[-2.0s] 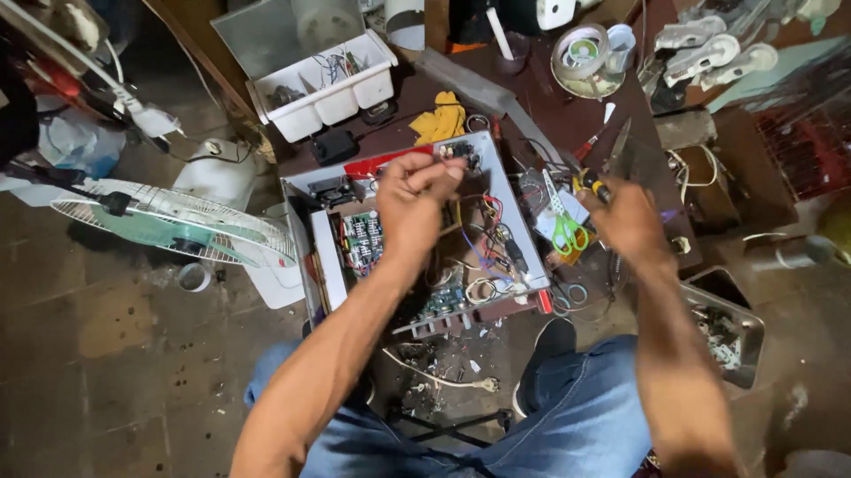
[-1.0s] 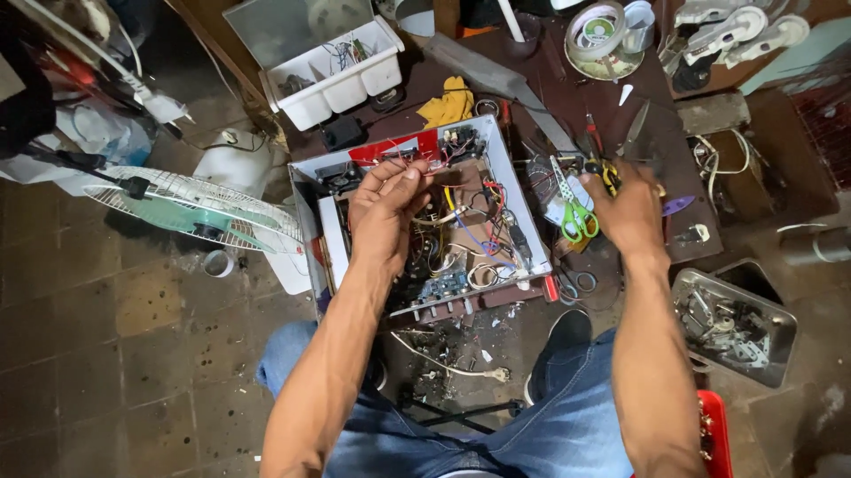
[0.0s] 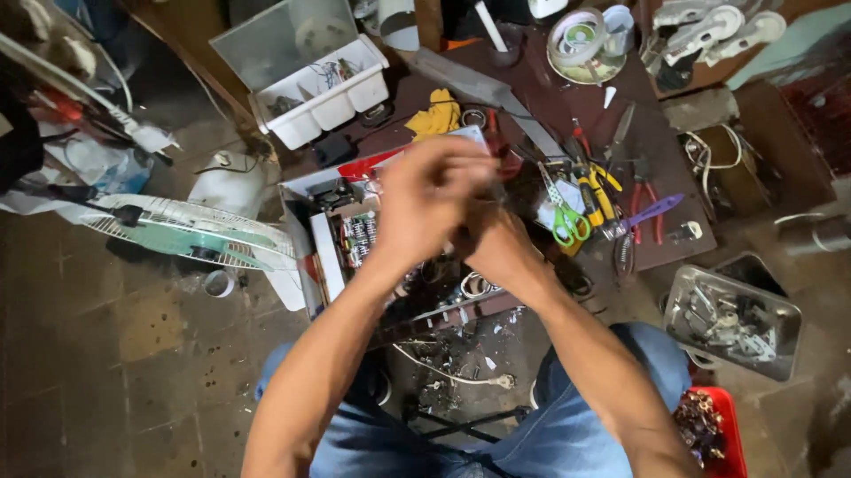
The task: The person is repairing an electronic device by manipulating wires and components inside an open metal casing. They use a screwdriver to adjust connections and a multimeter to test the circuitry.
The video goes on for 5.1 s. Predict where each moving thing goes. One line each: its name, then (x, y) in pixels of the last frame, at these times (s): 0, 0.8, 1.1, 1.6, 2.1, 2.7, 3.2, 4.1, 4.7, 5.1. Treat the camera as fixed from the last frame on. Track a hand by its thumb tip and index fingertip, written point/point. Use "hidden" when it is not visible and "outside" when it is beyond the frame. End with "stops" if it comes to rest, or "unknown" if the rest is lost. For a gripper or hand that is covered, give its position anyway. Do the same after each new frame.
blue wire with yellow sleeve: (442, 207) (453, 213) (449, 217) (428, 243) (440, 241) (424, 206) (427, 213) (449, 234) (449, 256) (443, 267)
left hand: (489, 168)/(488, 151) (507, 319)/(519, 318) (427, 234)/(439, 223) (416, 226)/(404, 215) (386, 207)/(381, 201) (367, 154)/(362, 149) (395, 158)/(395, 147) (465, 216)/(464, 174) (472, 237)/(472, 213) (465, 229)/(469, 229)
right hand: (445, 228)/(448, 225) (455, 226)/(455, 218) (455, 228)/(445, 225) (441, 252)/(435, 251) (452, 255)/(451, 233) (493, 194)/(488, 179) (415, 195)/(416, 180) (461, 200)/(464, 190) (479, 223)/(475, 217) (478, 239)/(464, 232)

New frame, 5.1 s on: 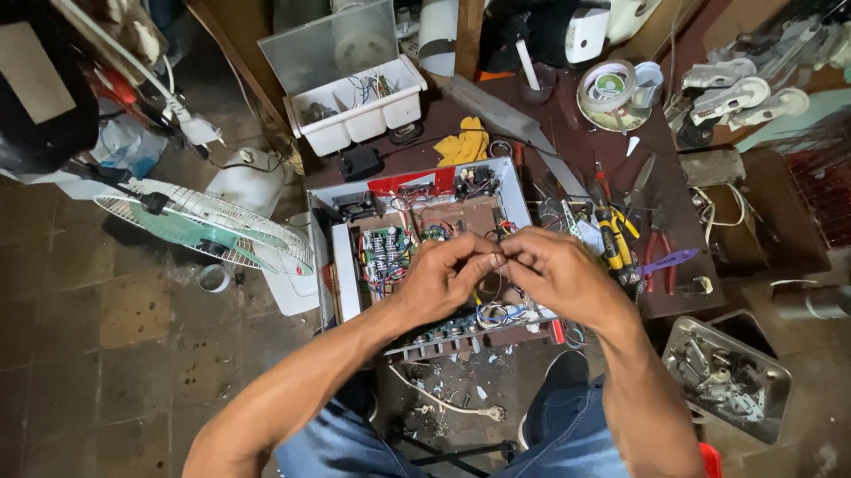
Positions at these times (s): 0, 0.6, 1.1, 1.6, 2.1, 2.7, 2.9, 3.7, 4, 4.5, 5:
blue wire with yellow sleeve: (477, 297) (475, 295) (488, 284) (486, 273) (481, 272) (454, 258) (445, 266) (449, 237) (449, 237) (445, 242) (443, 245)
left hand: (496, 260)/(500, 261) (499, 250)/(504, 253) (508, 257)/(510, 231) (505, 240)/(507, 238) (491, 239)/(494, 237) (442, 236)/(447, 237) (432, 245)/(430, 244) (435, 212)/(434, 210) (433, 207)/(441, 204) stops
right hand: (508, 272)/(494, 264) (508, 270)/(505, 264) (511, 238)/(508, 239) (523, 219)/(518, 223) (625, 199)/(618, 196) (559, 379)/(555, 371) (532, 275)/(516, 270) (451, 203)/(453, 198) (447, 201)/(458, 198) (447, 208)/(456, 205) (444, 205)/(446, 200)

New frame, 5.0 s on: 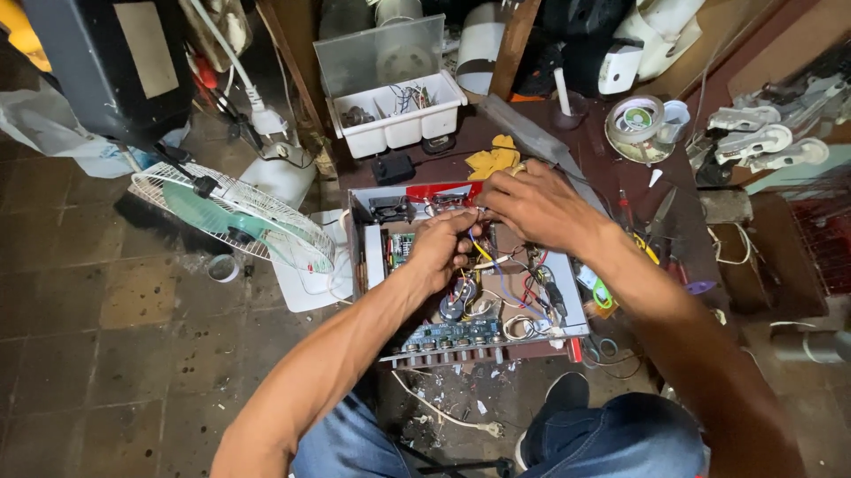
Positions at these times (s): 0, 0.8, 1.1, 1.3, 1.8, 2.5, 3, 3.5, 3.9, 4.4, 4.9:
right hand: (489, 214)/(491, 210) (485, 214)/(493, 226) (485, 213)/(495, 228) (505, 213)/(488, 202) (483, 228)/(498, 239) (491, 217)/(495, 208) (500, 206)/(491, 201) (481, 216)/(498, 225) (505, 204)/(501, 204) (486, 213)/(493, 214) (488, 212)/(490, 223)

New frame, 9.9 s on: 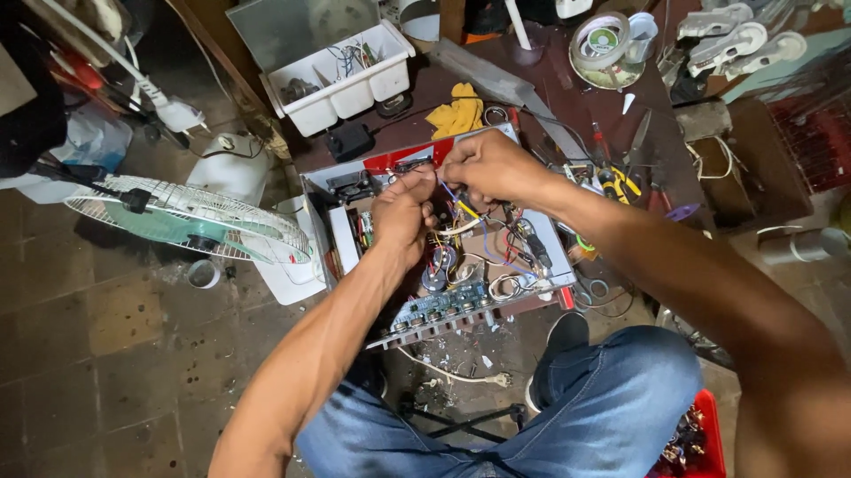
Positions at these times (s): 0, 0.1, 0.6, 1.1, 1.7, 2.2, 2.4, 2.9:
blue wire with yellow sleeve: (467, 208) (470, 209) (465, 204) (459, 200) (458, 197) (460, 197) (461, 196) (473, 182)
left hand: (431, 179)/(431, 170) (433, 180)/(431, 170) (425, 182)/(428, 173) (434, 182)/(436, 142) (449, 174)/(447, 155) (440, 167)/(441, 161) (446, 167)/(445, 162) (448, 158)/(445, 152)
right hand: (448, 174)/(444, 173) (445, 176)/(445, 171) (450, 192)/(446, 193) (455, 173)/(447, 170) (452, 165)/(444, 155) (455, 163)/(448, 159) (452, 161)/(448, 157) (471, 200)/(479, 162)

